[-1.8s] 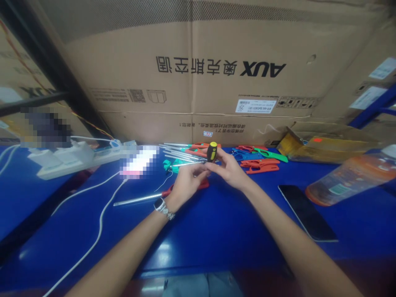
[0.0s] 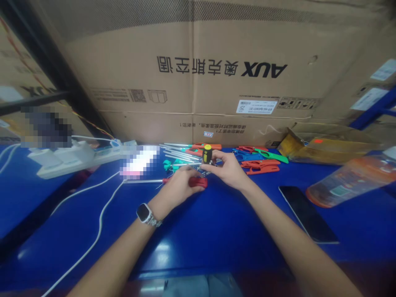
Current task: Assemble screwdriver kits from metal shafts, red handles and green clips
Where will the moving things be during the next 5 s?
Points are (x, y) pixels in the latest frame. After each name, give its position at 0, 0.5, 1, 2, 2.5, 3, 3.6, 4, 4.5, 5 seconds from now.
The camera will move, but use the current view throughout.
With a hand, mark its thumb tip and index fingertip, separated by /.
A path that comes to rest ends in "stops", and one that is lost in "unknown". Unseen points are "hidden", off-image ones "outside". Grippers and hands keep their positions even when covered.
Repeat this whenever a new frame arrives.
yellow and black screwdriver: (207, 156) (214, 153) (219, 170) (220, 173) stops
red handle with metal shaft: (173, 181) (173, 189) (175, 187) (172, 170) (183, 166) (149, 174) (139, 176) (178, 166) (181, 175) (179, 175)
left hand: (205, 187)/(203, 178) (203, 187)/(201, 183) (201, 189)/(200, 184) (154, 153)/(160, 153) (187, 154)/(196, 161) (166, 154)/(163, 168) (156, 161)/(153, 175) (183, 168)/(181, 173) (185, 175)/(181, 178) (184, 176)/(182, 177)
right hand: (201, 165)/(202, 162) (202, 160)/(214, 163) (213, 173)/(219, 173) (192, 182)/(194, 175) (192, 184)/(189, 174) (190, 166)/(190, 174) (162, 156)/(167, 158) (212, 143)/(211, 150) (219, 144)/(214, 149) (211, 150)/(209, 152)

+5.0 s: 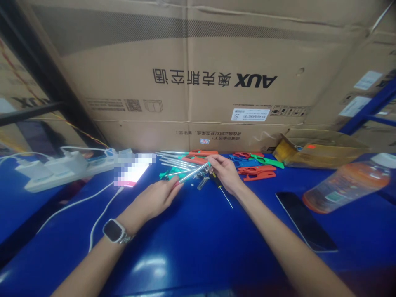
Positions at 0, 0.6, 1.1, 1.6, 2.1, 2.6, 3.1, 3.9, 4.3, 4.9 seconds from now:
left hand: (181, 186)/(179, 186) (182, 183)/(180, 187) (182, 181)/(178, 187) (182, 183)/(178, 188) (179, 184)/(176, 189) (179, 184)/(177, 188) (179, 184)/(176, 189) (178, 184)/(177, 187) (179, 186)/(174, 191) (177, 186)/(173, 191)
right hand: (208, 159)/(206, 160) (209, 157)/(204, 160) (205, 158)/(211, 163) (210, 153)/(210, 159) (207, 157)/(207, 165) (207, 157)/(206, 165) (205, 156)/(202, 164) (208, 153)/(213, 170) (209, 156)/(212, 170) (207, 156)/(207, 173)

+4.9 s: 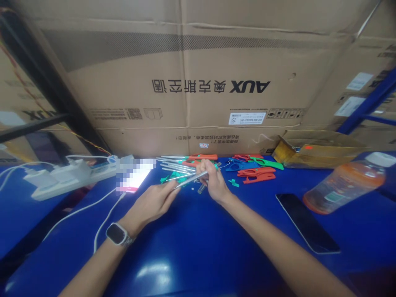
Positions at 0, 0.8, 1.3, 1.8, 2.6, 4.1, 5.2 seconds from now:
red handle with metal shaft: (176, 188) (176, 189) (175, 186) (176, 186) (177, 180) (191, 176) (191, 181)
small green collar clip: (215, 167) (207, 176) (207, 166) (184, 179) (182, 176) (200, 170) (196, 174)
left hand: (178, 191)/(174, 196) (178, 191)/(174, 195) (179, 188)/(176, 191) (181, 187)/(177, 192) (187, 184)/(185, 180) (182, 189)/(188, 180) (186, 188)/(184, 199)
right hand: (205, 160)/(206, 177) (199, 165)/(213, 176) (194, 161)/(202, 171) (185, 170)/(186, 177) (182, 171)/(183, 173) (188, 177)/(189, 176) (195, 166)/(198, 171)

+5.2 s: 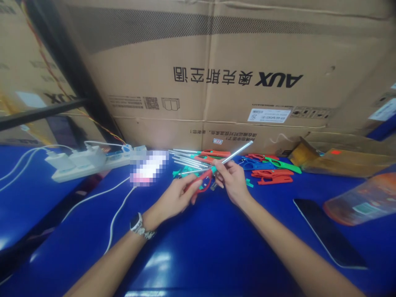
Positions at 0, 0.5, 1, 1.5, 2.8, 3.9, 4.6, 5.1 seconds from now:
red handle with metal shaft: (207, 176) (205, 176) (205, 177) (209, 177) (208, 174) (194, 168) (199, 164) (204, 156)
small green collar clip: (214, 170) (211, 170) (211, 170) (213, 163) (218, 161) (184, 155) (192, 148) (189, 148)
left hand: (202, 183)/(198, 194) (202, 183)/(197, 192) (203, 181)/(200, 191) (205, 178)/(207, 187) (210, 182)/(206, 191) (193, 167)/(198, 164) (198, 156)/(207, 160) (207, 151)/(210, 164)
right hand: (214, 161)/(215, 166) (213, 165)/(213, 169) (210, 164)/(212, 167) (206, 164)/(204, 167) (212, 155)/(203, 175) (196, 184)/(193, 184) (198, 184)/(201, 173) (216, 159)/(216, 169)

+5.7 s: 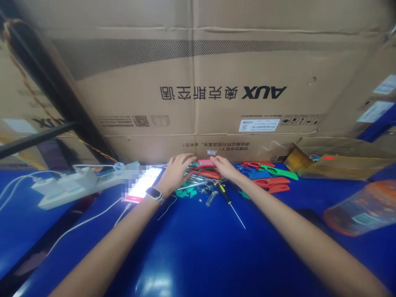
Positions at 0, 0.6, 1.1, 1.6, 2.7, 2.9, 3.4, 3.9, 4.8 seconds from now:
orange handle half-shell: (271, 181) (271, 181) (271, 181) (261, 182) (210, 195) (209, 193) (207, 191) (207, 191) (199, 212)
orange handle with metal shaft: (208, 174) (208, 174) (208, 174) (208, 174) (208, 174) (208, 174) (208, 174) (208, 174) (203, 191)
left hand: (193, 169)/(197, 159) (191, 166)/(198, 160) (219, 187)/(222, 184) (255, 183)/(254, 180) (204, 204)/(203, 201) (202, 202)/(203, 193) (190, 189)/(189, 188) (191, 187)/(190, 185) (196, 209)/(196, 211)
right hand: (209, 156)/(212, 165) (213, 164)/(215, 160) (236, 189)/(233, 186) (276, 189)/(269, 181) (216, 190)/(210, 188) (215, 187)/(209, 185) (215, 186)/(211, 186) (216, 195)/(218, 197) (202, 223)/(202, 210)

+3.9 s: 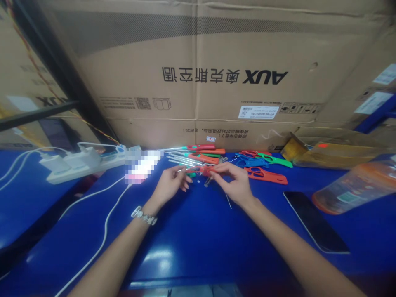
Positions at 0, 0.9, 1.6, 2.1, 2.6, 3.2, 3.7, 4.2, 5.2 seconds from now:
orange handle half-shell: (205, 172) (196, 189) (203, 192) (203, 192) (203, 192) (203, 192) (203, 192) (203, 192) (200, 193)
orange handle with metal shaft: (207, 159) (202, 171) (197, 173) (198, 156) (202, 155) stops
small translucent cylinder part: (210, 179) (210, 179) (210, 179) (210, 179) (210, 179) (210, 179) (211, 168) (214, 178) (215, 189)
left hand: (190, 168)/(189, 168) (194, 186)/(194, 189) (191, 185)/(186, 180) (187, 157)/(189, 159) (193, 170)/(191, 167) (191, 159)/(191, 159) (184, 161)/(183, 160) (196, 183)/(179, 188) (193, 189)/(195, 190)
right hand: (214, 173)/(215, 175) (200, 198)/(200, 188) (210, 175)/(204, 168) (207, 157)/(205, 158) (207, 165)/(202, 162) (210, 167)/(207, 161) (208, 159)/(209, 163) (209, 181)/(207, 177) (214, 193)/(212, 191)

